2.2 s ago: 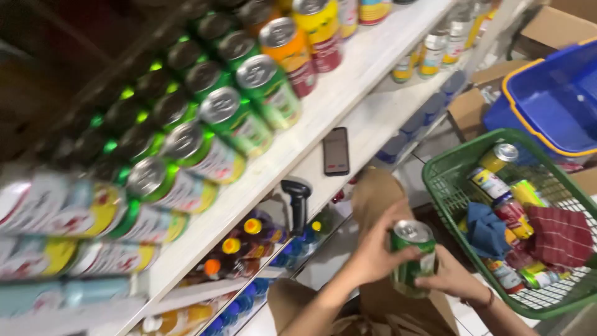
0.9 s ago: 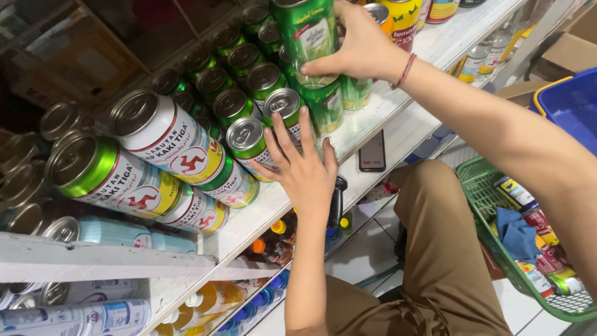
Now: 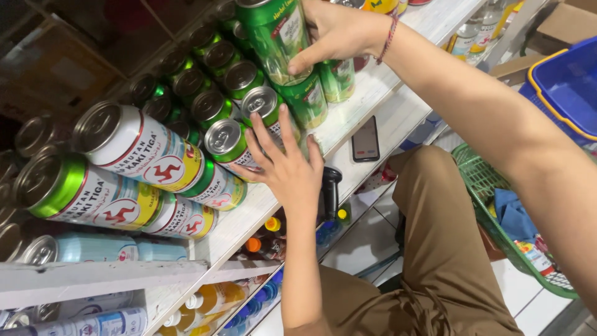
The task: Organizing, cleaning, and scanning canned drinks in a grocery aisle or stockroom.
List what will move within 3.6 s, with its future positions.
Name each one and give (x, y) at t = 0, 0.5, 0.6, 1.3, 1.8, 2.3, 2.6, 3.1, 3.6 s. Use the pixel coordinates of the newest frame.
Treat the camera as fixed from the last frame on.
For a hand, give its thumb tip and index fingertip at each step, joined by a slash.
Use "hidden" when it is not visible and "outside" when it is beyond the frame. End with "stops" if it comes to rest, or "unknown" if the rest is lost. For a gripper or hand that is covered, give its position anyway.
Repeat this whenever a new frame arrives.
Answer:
green herbal drink can: (278, 39) (240, 27) (219, 40) stops
blue cleaning cloth: (514, 215) (514, 215) (514, 215) (514, 215) (505, 203) (464, 160) (447, 178) stops
blue-rimmed Kaki Tiga can: hidden hidden hidden hidden hidden (540, 197) (535, 196) (544, 194) (575, 183)
left hand: (309, 139)/(282, 110) (308, 136)/(278, 105) (309, 142)/(272, 114) (527, 201)/(535, 189) (521, 219)/(519, 207) (513, 190)/(513, 169) (525, 215)/(525, 178) (540, 215)/(514, 171) (558, 205)/(569, 151)
right hand: (292, 76)/(262, 31) (311, 62)/(301, 37) (370, 50)/(352, 16) (541, 237)/(556, 228) (546, 247)/(561, 231) (542, 250)/(557, 230) (539, 250)/(551, 233) (529, 247)/(552, 227) (549, 219)/(595, 187)

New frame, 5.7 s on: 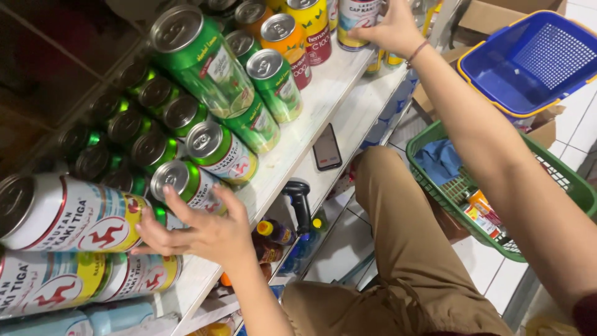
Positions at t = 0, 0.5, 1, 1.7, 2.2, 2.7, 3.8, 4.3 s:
blue cleaning cloth: (438, 161) (438, 161) (438, 161) (438, 161) (431, 171) (435, 182) (433, 239) (401, 256)
blue-rimmed Kaki Tiga can: (358, 21) (377, 33) (404, 50) (404, 50) (404, 50) (404, 50) (404, 50) hidden
blue-rimmed Kaki Tiga can: outside outside outside outside (566, 109) (556, 112) hidden hidden
left hand: (211, 188)/(166, 192) (209, 187)/(166, 187) (379, 188)/(371, 169) (477, 190)/(484, 177) (479, 179)/(476, 167) (471, 160)/(471, 158) (482, 278)/(470, 261) (431, 318)/(397, 309)

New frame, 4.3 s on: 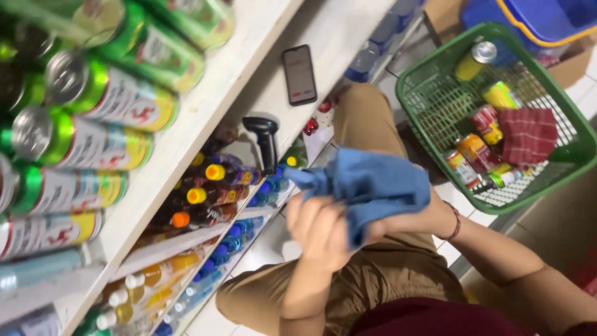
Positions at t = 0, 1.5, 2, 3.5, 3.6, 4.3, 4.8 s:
blue cleaning cloth: (368, 187) (134, 244) (62, 211) (67, 222) stops
blue-rimmed Kaki Tiga can: hidden (370, 184) (355, 192) (360, 175) (360, 171) (346, 153) (331, 159)
black barcode scanner: (264, 139) (264, 139) (264, 139) (251, 127) (255, 126) (292, 206) (325, 278)
left hand: (380, 212)/(348, 207) (151, 242)/(87, 259) (68, 231)/(26, 246) (285, 155)/(266, 136) (284, 142)/(259, 127) (312, 223)/(311, 225) (347, 298)/(329, 267)
right hand: (374, 225)/(370, 170) (358, 226)/(347, 156) (348, 230)/(330, 173) (350, 195)/(336, 159) (352, 185)/(336, 155) (350, 132)/(313, 147) (330, 136)/(300, 153)

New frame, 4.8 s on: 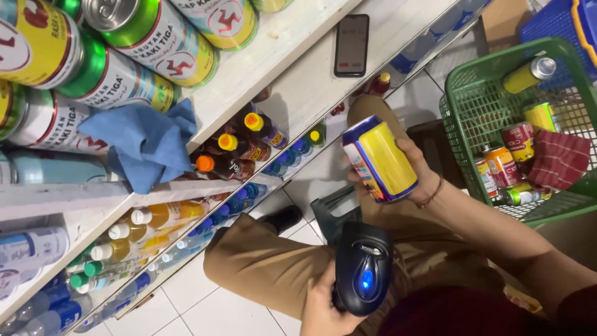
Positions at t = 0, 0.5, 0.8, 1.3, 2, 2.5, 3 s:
blue-rimmed Kaki Tiga can: (379, 160) (361, 172) (352, 180) (353, 186) (377, 195) (433, 189) (423, 187)
black barcode scanner: (361, 271) (333, 288) (335, 291) (333, 282) (295, 144) (294, 103) (286, 110)
left hand: (373, 296)/(360, 262) (334, 318)/(318, 273) (333, 322)/(317, 275) (335, 315)/(320, 270) (309, 163)/(288, 142) (309, 124)/(283, 94) (303, 133)/(280, 100)
right hand: (397, 135)/(355, 143) (367, 151)/(340, 151) (353, 194)/(332, 159) (354, 209)/(335, 162) (387, 193)/(360, 176) (423, 172)/(402, 181) (419, 173)/(393, 181)

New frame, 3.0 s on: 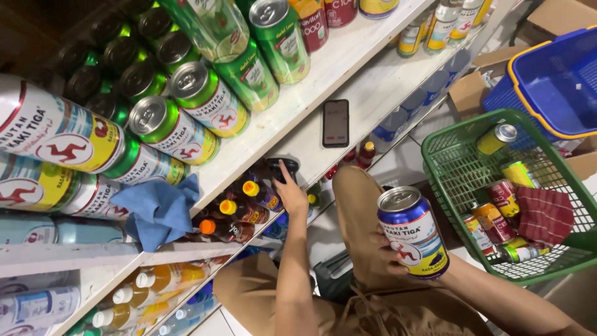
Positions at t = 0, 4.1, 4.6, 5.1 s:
black barcode scanner: (284, 171) (304, 189) stops
orange-rimmed Kaki Tiga can: (479, 235) (479, 235) (479, 235) (518, 234)
right hand: (408, 219)/(384, 230) (496, 118)/(507, 109) (493, 244)/(527, 249) (508, 253)/(505, 255)

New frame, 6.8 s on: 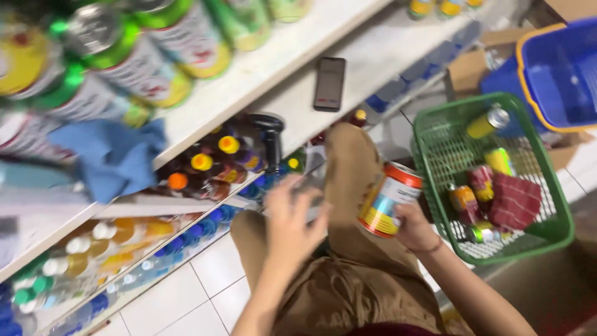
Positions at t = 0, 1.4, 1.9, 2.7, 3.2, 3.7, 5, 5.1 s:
blue cleaning cloth: (112, 157) (285, 255) (307, 226) (160, 124) (155, 132) stops
black barcode scanner: (270, 136) (270, 136) (270, 136) (270, 136) (270, 136) (268, 128) (331, 299) (329, 298)
orange-rimmed Kaki Tiga can: (390, 200) (369, 197) (381, 232) (389, 202) (398, 196) (408, 204) (385, 199) (390, 199)
left hand: (318, 204)/(308, 194) (289, 259)/(275, 239) (316, 259)/(316, 208) (193, 127)/(167, 106) (250, 159)/(239, 157) (287, 146)/(268, 129) outside/(319, 292) outside/(315, 283)
right hand: (395, 206)/(381, 190) (337, 247)/(338, 191) (335, 273)/(373, 228) (358, 234)/(378, 180) (373, 217)/(378, 187) (392, 214)/(394, 188) (408, 175)/(342, 178) (421, 174)/(349, 175)

